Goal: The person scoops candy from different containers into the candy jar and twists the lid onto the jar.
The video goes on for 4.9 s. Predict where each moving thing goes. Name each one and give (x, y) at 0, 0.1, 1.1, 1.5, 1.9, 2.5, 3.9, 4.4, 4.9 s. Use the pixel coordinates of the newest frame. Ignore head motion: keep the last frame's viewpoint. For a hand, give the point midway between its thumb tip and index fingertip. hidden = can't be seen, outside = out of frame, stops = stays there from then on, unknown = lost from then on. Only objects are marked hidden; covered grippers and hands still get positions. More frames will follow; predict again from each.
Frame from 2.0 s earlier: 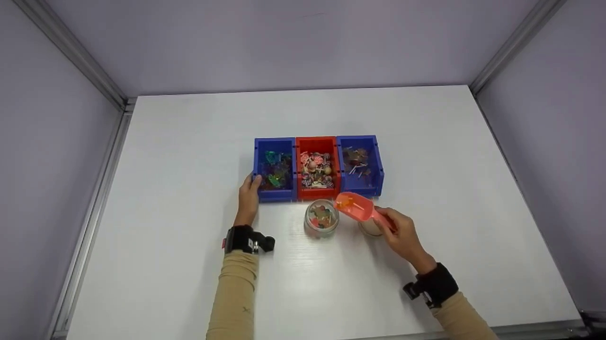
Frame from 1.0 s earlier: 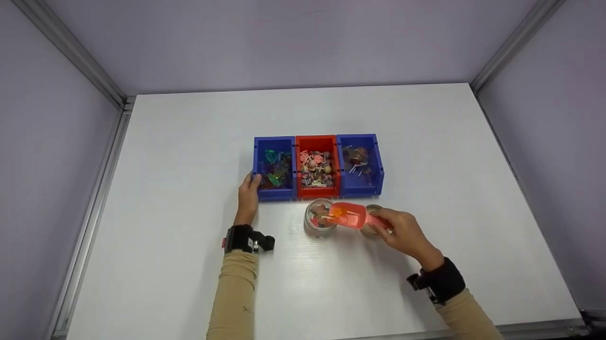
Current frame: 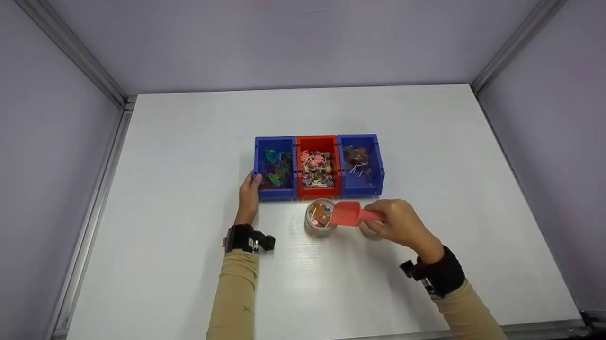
pink plastic scoop: (352, 214) (352, 214) (359, 200) (366, 187) (367, 176) (367, 178) (358, 174) (363, 174) (364, 174)
right hand: (364, 216) (365, 216) (374, 203) (382, 188) (383, 176) (371, 164) (366, 168) (367, 181) (368, 182)

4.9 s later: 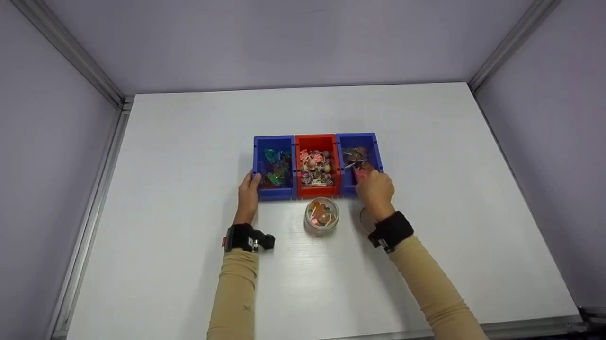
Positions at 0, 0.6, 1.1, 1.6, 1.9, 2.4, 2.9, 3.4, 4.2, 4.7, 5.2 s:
pink plastic scoop: (363, 173) (363, 169) (364, 169) (366, 171) (368, 171) (369, 173) (372, 173) (363, 188) (355, 217) stops
right hand: (367, 181) (365, 181) (367, 179) (369, 181) (370, 181) (373, 182) (379, 182) (375, 195) (370, 220) stops

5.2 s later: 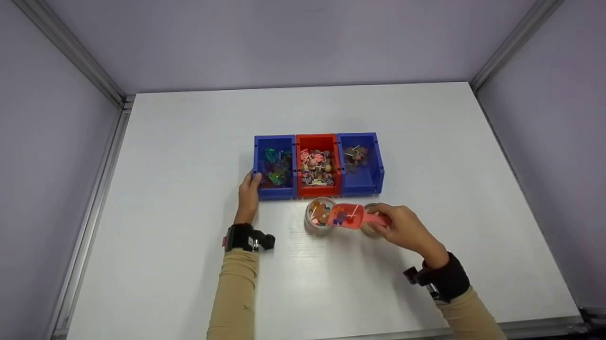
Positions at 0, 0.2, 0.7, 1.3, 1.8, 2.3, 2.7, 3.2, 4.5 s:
pink plastic scoop: (354, 217) (354, 216) (353, 215) (353, 215) (357, 200) (367, 186) (369, 177) (365, 178) (358, 167)
right hand: (367, 217) (366, 216) (365, 215) (367, 215) (372, 204) (379, 191) (379, 183) (373, 182) (359, 178)

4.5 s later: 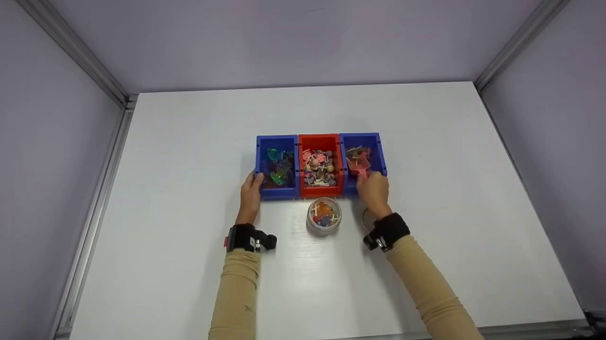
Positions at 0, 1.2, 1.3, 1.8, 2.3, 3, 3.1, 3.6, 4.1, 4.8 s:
pink plastic scoop: (361, 167) (364, 168) (365, 169) (369, 170) (371, 173) (372, 174) (372, 174) (373, 181) (364, 189) (353, 215)
right hand: (361, 178) (368, 177) (368, 177) (373, 181) (376, 184) (380, 185) (380, 186) (382, 191) (376, 200) (364, 220)

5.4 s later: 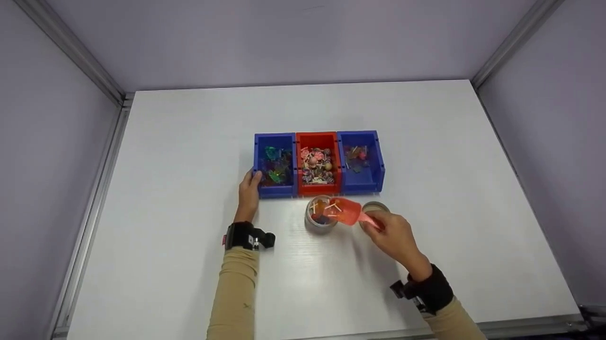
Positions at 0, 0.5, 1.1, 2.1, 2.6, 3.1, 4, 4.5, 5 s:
pink plastic scoop: (350, 213) (347, 213) (351, 215) (372, 186) (372, 178) (368, 176) (364, 167) stops
right hand: (363, 218) (362, 220) (364, 219) (383, 193) (379, 186) (374, 180) (366, 177) stops

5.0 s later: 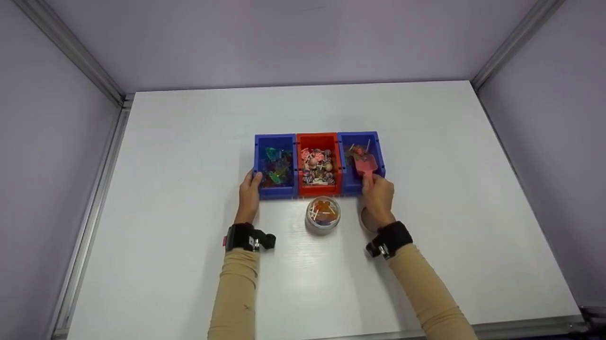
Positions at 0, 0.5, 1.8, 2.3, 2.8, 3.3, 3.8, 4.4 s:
pink plastic scoop: (365, 165) (364, 161) (369, 170) (373, 173) (367, 187) (358, 205) (354, 218) (352, 220)
right hand: (365, 178) (363, 174) (369, 181) (378, 185) (377, 198) (371, 213) (367, 226) (365, 226)

